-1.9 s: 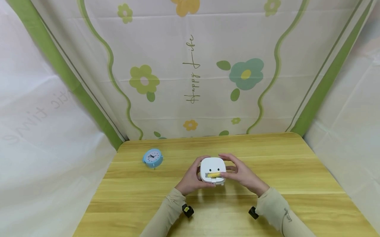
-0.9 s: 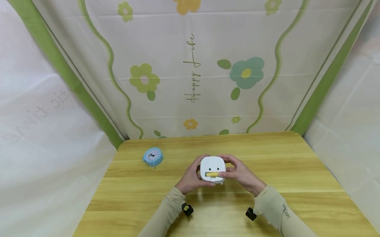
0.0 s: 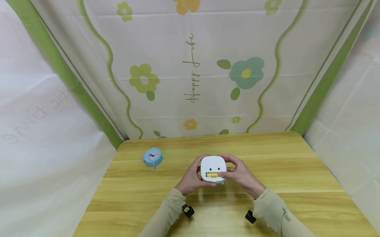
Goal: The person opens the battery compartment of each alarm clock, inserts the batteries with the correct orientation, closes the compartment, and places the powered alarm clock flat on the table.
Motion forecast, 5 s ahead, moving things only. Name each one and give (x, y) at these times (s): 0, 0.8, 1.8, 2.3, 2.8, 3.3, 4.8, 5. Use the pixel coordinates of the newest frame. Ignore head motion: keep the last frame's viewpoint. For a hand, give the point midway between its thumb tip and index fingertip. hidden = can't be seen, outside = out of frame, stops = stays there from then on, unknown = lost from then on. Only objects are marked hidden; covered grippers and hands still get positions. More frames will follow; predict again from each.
white battery cover: hidden hidden (242, 170) (242, 170) (242, 170) (242, 171) (238, 167) (236, 164)
right hand: (218, 167) (217, 166) (233, 152) (239, 158) (241, 174) (241, 175) (237, 165) (236, 164)

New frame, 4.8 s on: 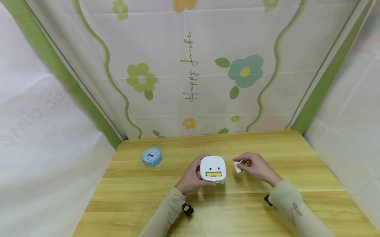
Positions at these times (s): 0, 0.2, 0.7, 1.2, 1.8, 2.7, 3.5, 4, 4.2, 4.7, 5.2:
white battery cover: (237, 167) (235, 164) (231, 163) (229, 165) (218, 174) stops
right hand: (236, 164) (236, 164) (234, 167) (232, 169) (222, 180) (218, 181) (217, 182) stops

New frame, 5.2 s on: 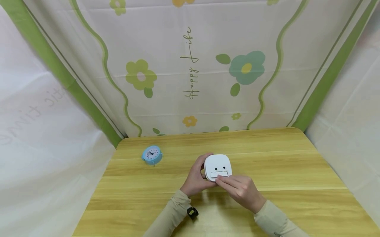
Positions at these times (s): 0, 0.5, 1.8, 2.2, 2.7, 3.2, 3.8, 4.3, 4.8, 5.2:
right hand: (219, 183) (219, 181) (220, 184) (221, 184) (221, 184) (220, 184) (218, 173) stops

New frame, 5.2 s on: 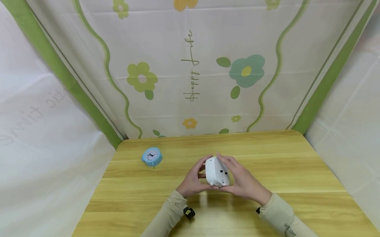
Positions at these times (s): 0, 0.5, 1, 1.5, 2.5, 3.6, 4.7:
white square alarm clock: (217, 172) (217, 172) (217, 170) (217, 170) (216, 167) (217, 144) (221, 146)
left hand: (216, 173) (215, 173) (216, 175) (216, 173) (213, 169) (214, 145) (217, 147)
right hand: (219, 174) (217, 174) (218, 173) (217, 173) (221, 170) (223, 145) (227, 146)

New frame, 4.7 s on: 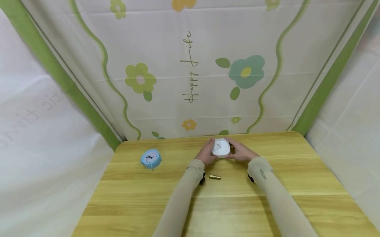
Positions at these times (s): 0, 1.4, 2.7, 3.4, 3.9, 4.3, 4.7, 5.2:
blue twin-bell alarm clock: (151, 159) (151, 159) (151, 159) (152, 158) (153, 159) (158, 157) (174, 154) (187, 159)
left hand: (217, 148) (217, 148) (188, 149) (152, 156) (150, 159) (156, 158) (173, 155) (187, 161)
right hand: (226, 148) (227, 148) (207, 146) (174, 148) (164, 156) (171, 152) (179, 147) (192, 153)

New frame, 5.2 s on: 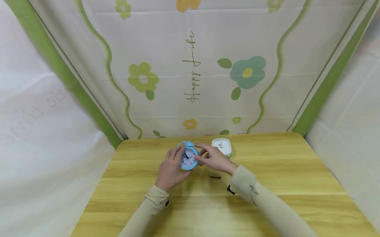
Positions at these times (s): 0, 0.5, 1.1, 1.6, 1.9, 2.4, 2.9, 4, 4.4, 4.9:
blue twin-bell alarm clock: (188, 157) (200, 157) (205, 158) (207, 158) (207, 158) (207, 160) (206, 160) (211, 163) stops
left hand: (188, 159) (193, 161) (198, 155) (202, 157) (205, 161) (210, 161) (208, 162) (211, 166) (216, 167) (214, 163)
right hand: (193, 152) (207, 154) (213, 156) (216, 158) (216, 158) (215, 159) (215, 159) (217, 157) (216, 156) (213, 158)

